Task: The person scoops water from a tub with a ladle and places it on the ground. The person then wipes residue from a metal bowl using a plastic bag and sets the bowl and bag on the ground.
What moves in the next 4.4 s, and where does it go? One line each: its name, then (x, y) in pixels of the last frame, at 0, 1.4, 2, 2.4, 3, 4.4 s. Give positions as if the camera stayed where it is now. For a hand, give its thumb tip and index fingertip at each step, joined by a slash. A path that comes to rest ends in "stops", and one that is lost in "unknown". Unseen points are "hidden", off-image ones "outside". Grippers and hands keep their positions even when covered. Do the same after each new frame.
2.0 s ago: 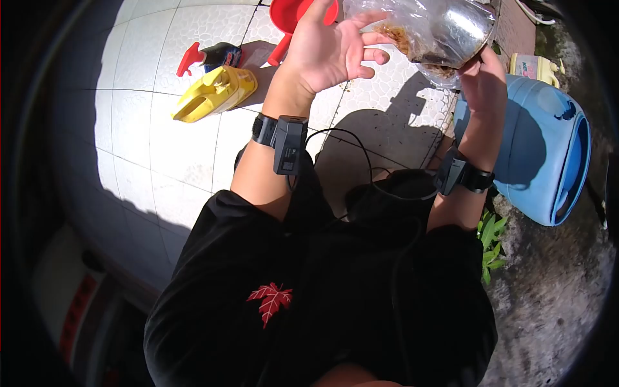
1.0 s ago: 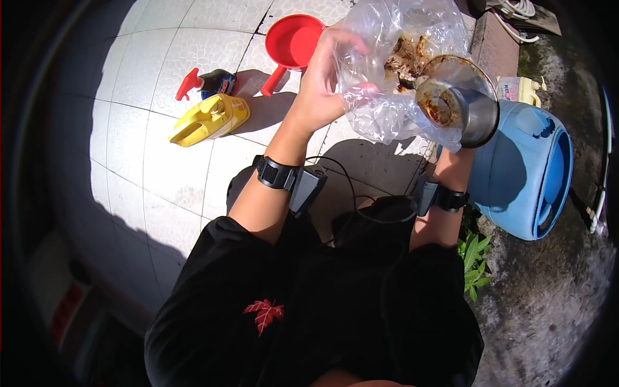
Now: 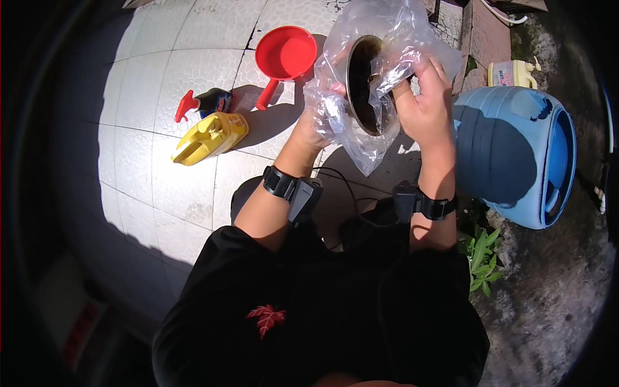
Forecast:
metal bowl: (369, 85) (325, 78) (313, 73) (313, 76) (322, 93) (326, 91)
clear plastic bag: (382, 68) (324, 83) (329, 72) (313, 76) (309, 92) (321, 84)
left hand: (342, 84)/(343, 55) (303, 66)/(314, 51) (265, 71)/(290, 46) (285, 80)/(294, 60) (295, 81)/(326, 67) (289, 78)/(305, 57)
right hand: (391, 74)/(395, 61) (343, 90)/(346, 68) (348, 113)/(354, 75) (320, 121)/(320, 93) (330, 132)/(324, 130) (323, 118)/(330, 111)

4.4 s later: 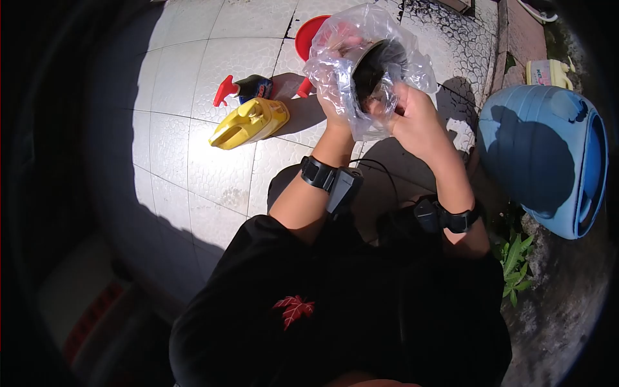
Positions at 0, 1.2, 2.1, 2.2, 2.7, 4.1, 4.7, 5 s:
metal bowl: (372, 75) (298, 91) (276, 99) (274, 98) (273, 95) (306, 70) (410, 34) (374, 48)
clear plastic bag: (368, 68) (307, 81) (284, 83) (283, 83) (283, 80) (319, 57) (409, 26) (392, 38)
left hand: (336, 60)/(350, 41) (228, 123)/(236, 115) (241, 80)/(245, 81) (241, 79)/(244, 80) (236, 80)/(240, 81) (230, 82)/(236, 78) (365, 38)/(386, 29) (339, 38)/(373, 27)
right hand: (370, 103)/(376, 96) (324, 90)/(329, 83) (292, 87)/(295, 79) (291, 86)/(294, 78) (292, 83)/(294, 74) (333, 60)/(333, 49) (443, 47)/(444, 24) (408, 74)/(417, 44)

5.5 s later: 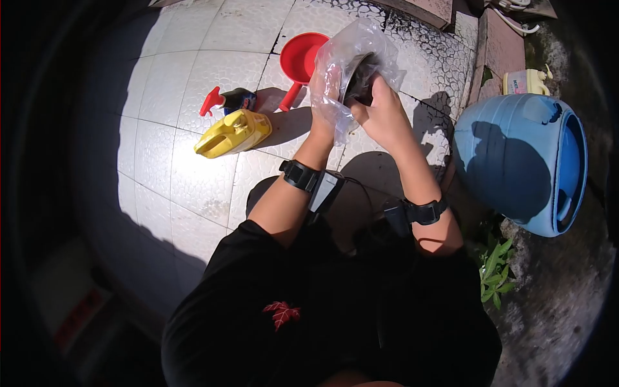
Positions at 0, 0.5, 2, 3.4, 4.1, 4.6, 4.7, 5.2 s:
metal bowl: (358, 79) (360, 80) (382, 87) (371, 80) (361, 68) (366, 74) (361, 81) (361, 91)
clear plastic bag: (353, 70) (354, 71) (367, 82) (349, 68) (370, 63) (358, 63) (355, 66) (350, 78)
left hand: (348, 76)/(342, 56) (328, 63)/(347, 55) (356, 65)/(356, 58) (314, 51)/(343, 45) (337, 60)/(371, 54) (333, 59)/(363, 57) (339, 60)/(364, 61) (341, 77)/(350, 64)
right hand: (350, 96)/(364, 70) (360, 93)/(369, 74) (377, 103)/(375, 75) (380, 87)/(380, 71) (412, 67)/(404, 61) (395, 88)/(388, 62) (378, 97)/(376, 69) (365, 109)/(368, 86)

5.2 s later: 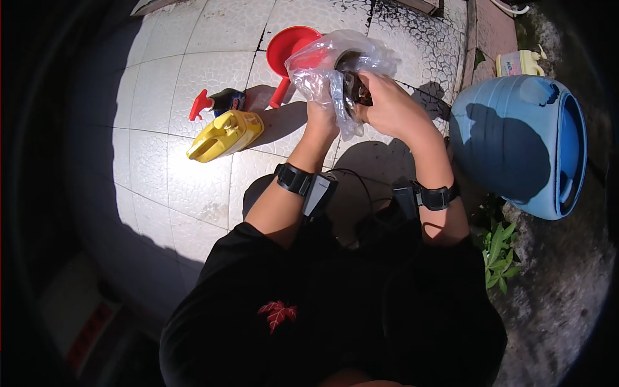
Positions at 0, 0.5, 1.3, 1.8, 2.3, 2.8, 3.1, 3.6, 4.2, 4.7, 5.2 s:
metal bowl: (350, 82) (370, 79) (351, 68) (339, 63) (337, 63) (353, 89) (327, 67) (320, 74) (299, 81) (330, 91) (355, 90)
clear plastic bag: (339, 70) (361, 69) (362, 60) (363, 60) (359, 60) (358, 79) (346, 57) (329, 62) (328, 77) (320, 78) (353, 81)
left hand: (328, 69)/(337, 55) (346, 61)/(365, 60) (327, 60)/(346, 49) (280, 62)/(318, 38) (293, 60)/(317, 38) (346, 68)/(341, 45) (289, 57)/(306, 39) (277, 61)/(273, 28) (270, 90)/(258, 55) (320, 82)/(298, 49) (348, 68)/(334, 47)
right hand: (356, 100)/(358, 76) (386, 97)/(389, 79) (391, 79)/(393, 50) (451, 64)/(436, 38) (430, 64)/(423, 31) (363, 77)/(359, 56) (390, 54)/(389, 35) (379, 81)/(367, 58) (391, 84)/(391, 53) (338, 106)/(332, 69) (369, 86)/(345, 69)

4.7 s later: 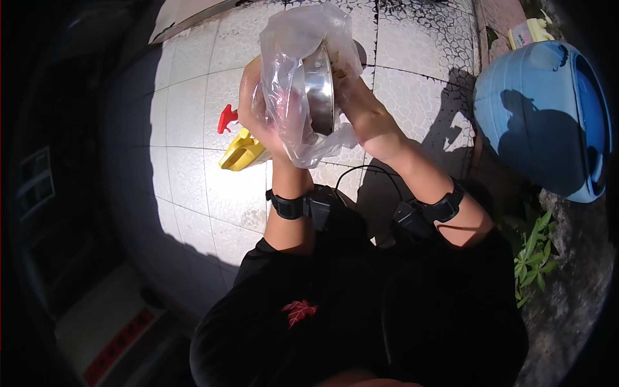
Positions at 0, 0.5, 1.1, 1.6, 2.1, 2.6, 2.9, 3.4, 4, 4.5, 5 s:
metal bowl: (314, 89) (345, 85) (329, 38) (315, 56) (306, 52) (312, 57) (314, 57) (300, 55) (287, 56) (281, 58) (317, 53)
clear plastic bag: (303, 79) (342, 76) (322, 45) (315, 51) (312, 54) (321, 52) (321, 54) (323, 54) (315, 54) (309, 53) (323, 58)
left hand: (292, 82)/(276, 58) (328, 65)/(313, 49) (297, 29)/(306, 16) (272, 47)/(293, 30) (268, 55)/(284, 39) (267, 53)/(285, 34) (270, 54)/(282, 39) (251, 60)/(298, 30) (252, 60)/(286, 35) (250, 60)/(289, 32) (270, 56)/(303, 35)
right hand: (328, 101)/(319, 69) (360, 78)/(339, 67) (364, 85)/(335, 46) (342, 76)/(336, 51) (396, 32)/(343, 48) (339, 84)/(345, 33) (350, 68)/(355, 42) (380, 48)/(371, 55) (412, 17)/(353, 31) (349, 98)/(315, 73) (355, 62)/(346, 35)

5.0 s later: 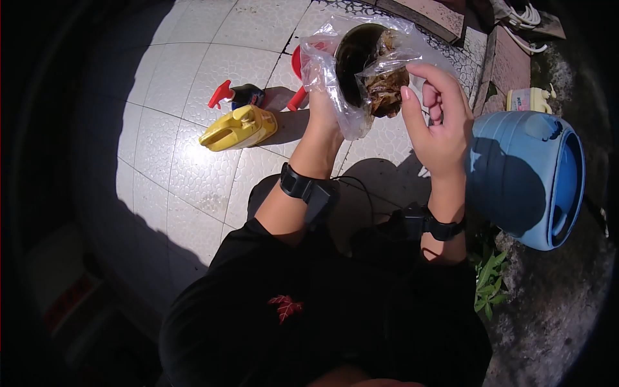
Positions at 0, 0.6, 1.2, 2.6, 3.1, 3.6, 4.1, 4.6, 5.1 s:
metal bowl: (364, 65) (401, 98) (366, 68) (397, 86) (434, 90) (440, 107) (437, 107) (430, 105) (425, 104)
clear plastic bag: (368, 72) (393, 98) (379, 74) (361, 79) (402, 78) (408, 88) (400, 95) (388, 95) (386, 95)
left hand: (321, 49)/(356, 42) (376, 67)/(395, 70) (335, 50)/(370, 45) (326, 76)/(339, 71) (384, 70)/(382, 40) (394, 79)/(394, 59) (397, 104)/(390, 55) (390, 100)/(386, 58) (389, 92)/(381, 67)
right hand: (406, 91)/(412, 66) (425, 82)/(427, 74) (437, 82)/(422, 66) (398, 103)/(396, 80) (409, 109)/(417, 81) (399, 128)/(410, 97) (407, 121)/(415, 90) (404, 120)/(411, 90) (397, 126)/(400, 100)

